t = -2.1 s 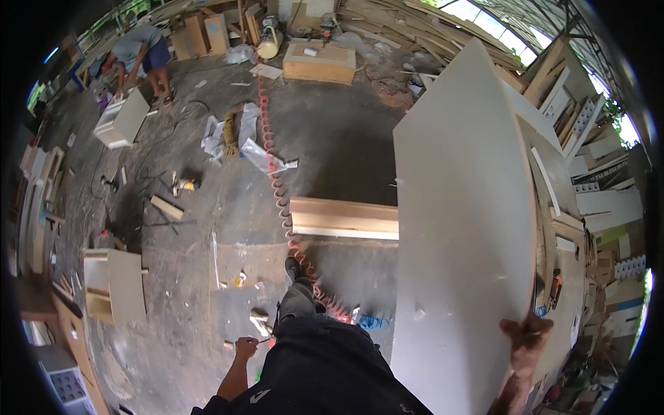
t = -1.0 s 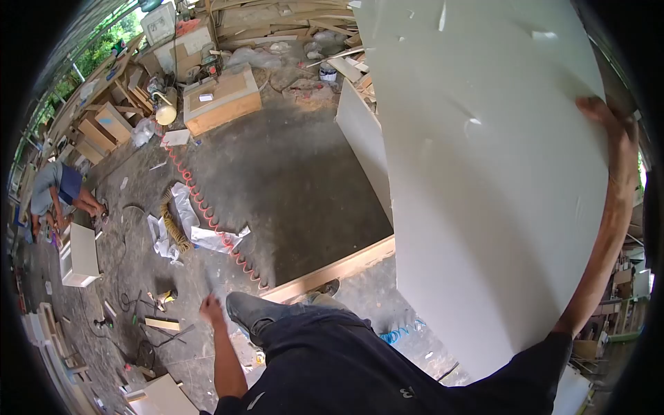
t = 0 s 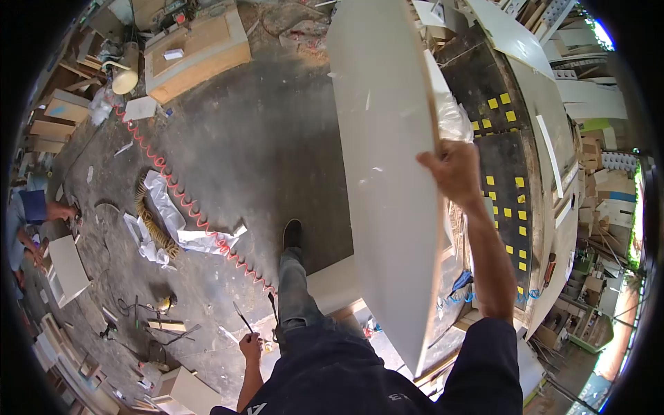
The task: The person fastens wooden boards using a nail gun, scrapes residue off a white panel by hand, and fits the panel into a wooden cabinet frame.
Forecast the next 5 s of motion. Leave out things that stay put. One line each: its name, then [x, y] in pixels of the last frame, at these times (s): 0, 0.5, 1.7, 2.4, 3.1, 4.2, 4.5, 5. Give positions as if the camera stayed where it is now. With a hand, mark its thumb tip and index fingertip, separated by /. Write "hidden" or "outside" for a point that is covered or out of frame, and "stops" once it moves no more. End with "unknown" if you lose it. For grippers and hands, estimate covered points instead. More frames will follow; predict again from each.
long white panel: [389, 176] [336, 173] [332, 165] [333, 164] [334, 175] [329, 167] stops
black tape measure and pencil: [250, 334] [258, 348] [256, 351] [257, 353] [261, 340] [295, 270] [307, 278] [269, 240]
left hand: [257, 334]/[259, 336] [258, 349]/[260, 350] [256, 352]/[258, 354] [257, 354]/[260, 356] [261, 337]/[263, 338] [304, 269]/[302, 269] [316, 276]/[313, 277] [277, 240]/[276, 242]
right hand: [422, 157]/[435, 166] [341, 162]/[351, 165] [345, 169]/[348, 168] [343, 168]/[349, 168] [375, 245]/[389, 231] [384, 301]/[395, 296] [396, 300]/[405, 293] [403, 319]/[410, 317]

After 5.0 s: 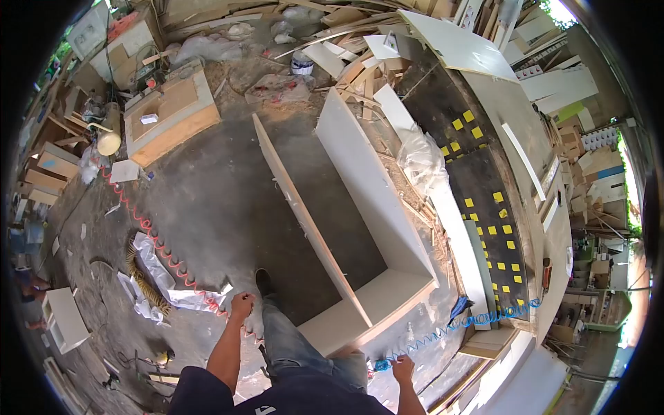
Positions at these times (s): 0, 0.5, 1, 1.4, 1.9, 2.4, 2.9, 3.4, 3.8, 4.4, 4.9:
long white panel: [305, 220] [305, 220] [305, 220] [294, 222] [313, 203] [336, 194] [338, 183] [353, 188] [348, 196] [349, 176] [350, 208]
black tape measure and pencil: [246, 298] [190, 349] [221, 231] [276, 183] [303, 173] [328, 163] [351, 155] [361, 152] [326, 107] [326, 95] [309, 107]
left hand: [253, 297]/[253, 299] [197, 340]/[199, 341] [229, 213]/[229, 225] [292, 171]/[282, 182] [311, 161]/[305, 165] [346, 152]/[341, 156] [360, 152]/[353, 160] [368, 147]/[355, 155] [340, 105]/[327, 106] [332, 97]/[326, 92] [320, 97]/[313, 96]
right hand: [389, 359]/[397, 357] [349, 253]/[347, 254] [339, 252]/[327, 259] [326, 260]/[322, 262] [352, 247]/[352, 249] [384, 227]/[382, 229] [405, 220]/[395, 223] [402, 214]/[397, 226] [397, 222]/[399, 232] [400, 215]/[393, 219] [405, 227]/[394, 231]

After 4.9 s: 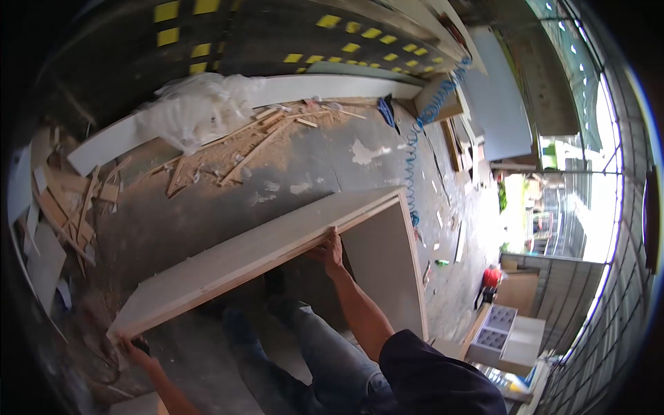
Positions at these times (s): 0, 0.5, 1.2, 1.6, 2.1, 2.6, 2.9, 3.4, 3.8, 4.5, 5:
long white panel: [265, 265] [296, 246] [298, 279] [321, 340] [333, 358] [329, 350] [325, 341] [322, 336] [326, 338] [334, 339] [334, 339]
black tape measure and pencil: [140, 347] [190, 320] [220, 360] [261, 412] outside [271, 409] [265, 402] [259, 394] [266, 394] outside [374, 407]
left hand: [121, 335]/[117, 334] [167, 307]/[176, 306] [206, 341]/[207, 342] [245, 400]/[243, 398] [263, 409]/[264, 408] [258, 401]/[263, 399] [254, 391]/[260, 391] [249, 383]/[252, 382] [252, 383]/[261, 383] outside [384, 405]/[367, 411]
right hand: [334, 230]/[324, 232] [331, 232]/[320, 242] [339, 274]/[335, 272] [366, 327]/[361, 321] [366, 344]/[363, 340] [363, 333]/[359, 328] [361, 323]/[356, 319] [360, 315]/[355, 313] [368, 311]/[361, 314] [380, 388]/[377, 388] [408, 399]/[404, 401]

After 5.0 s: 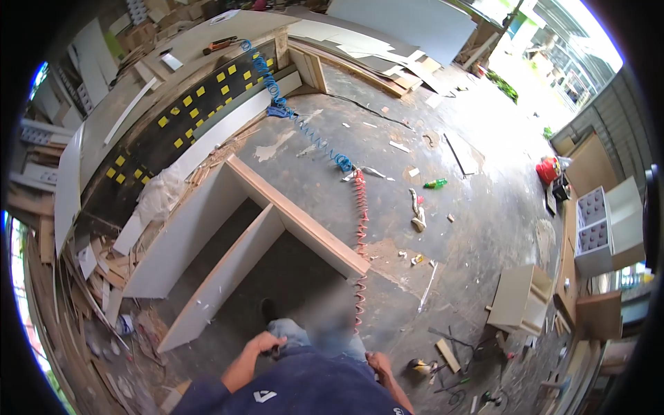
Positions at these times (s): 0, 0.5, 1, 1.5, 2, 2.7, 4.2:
black tape measure and pencil: [274, 348] [374, 304] [402, 232] hidden hidden [317, 79] [316, 56]
left hand: [286, 346]/[275, 355] [393, 299]/[375, 305] [416, 225]/[404, 230] [409, 172]/[409, 183] [395, 142]/[393, 147] [320, 76]/[319, 81] [319, 52]/[313, 56]
right hand: [368, 351]/[376, 357] [386, 356]/[388, 361] [445, 274]/[447, 280] [453, 185]/[456, 187] [420, 102]/[422, 106] [354, 56]/[356, 59] [292, 49]/[289, 50]

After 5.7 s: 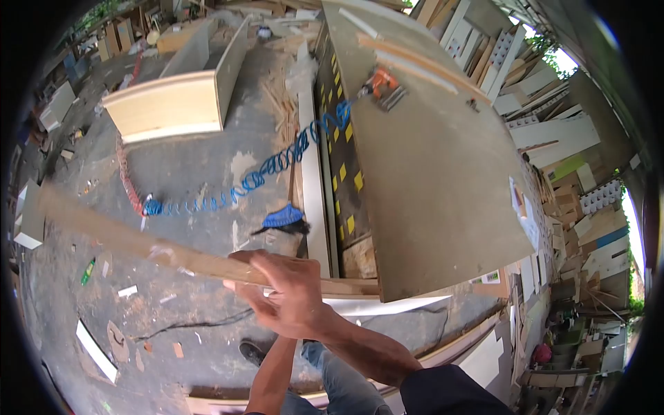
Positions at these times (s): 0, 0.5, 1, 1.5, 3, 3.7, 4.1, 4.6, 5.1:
square white panel: [223, 270] [340, 138] [401, 226] [397, 237] [412, 239] [413, 236] [413, 239] [405, 244] [385, 244]
black tape measure and pencil: hidden [235, 373] [319, 340] [343, 278] [357, 344] [359, 346] [357, 344] [361, 345] [358, 372]
left hand: [304, 314]/[299, 306] [204, 346]/[232, 325] [334, 315]/[325, 290] [355, 259]/[353, 242] [379, 349]/[370, 345] [379, 349]/[372, 348] [377, 348]/[370, 348] [379, 348]/[371, 345] [368, 346]/[359, 340]
right hand: [237, 287]/[236, 260] [548, 321]/[548, 297] [498, 313]/[483, 320] [478, 300]/[462, 294] [471, 234]/[471, 238] [389, 228]/[390, 230] [376, 237]/[379, 236] [429, 221]/[433, 218] [434, 235]/[435, 228]

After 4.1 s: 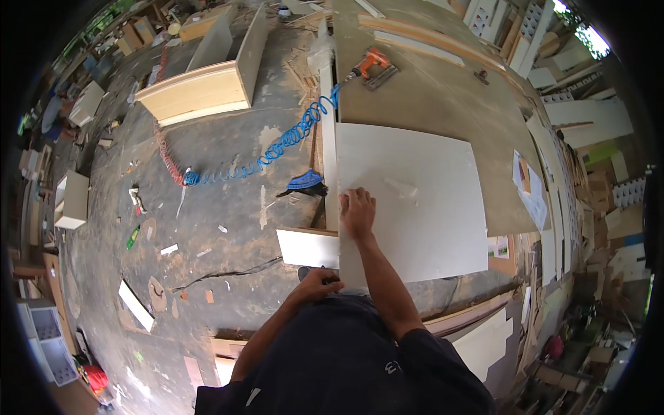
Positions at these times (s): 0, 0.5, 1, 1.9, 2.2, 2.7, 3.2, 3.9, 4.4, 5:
black tape measure and pencil: [328, 280] [329, 280] [326, 303] [342, 303] stops
left hand: [342, 285]/[339, 285] [341, 284]/[339, 283] [336, 283]/[332, 279] [330, 281]/[335, 285] [330, 281]/[334, 285] [329, 280]/[334, 284] [333, 279]/[337, 282] stops
right hand: [345, 196]/[348, 196] [400, 186]/[406, 183] [404, 198]/[405, 192] [449, 153]/[452, 146] [454, 149]/[453, 146] [468, 233]/[466, 232] [481, 201]/[480, 200] [426, 162]/[436, 152] [430, 159]/[433, 153] [411, 264]/[409, 264]

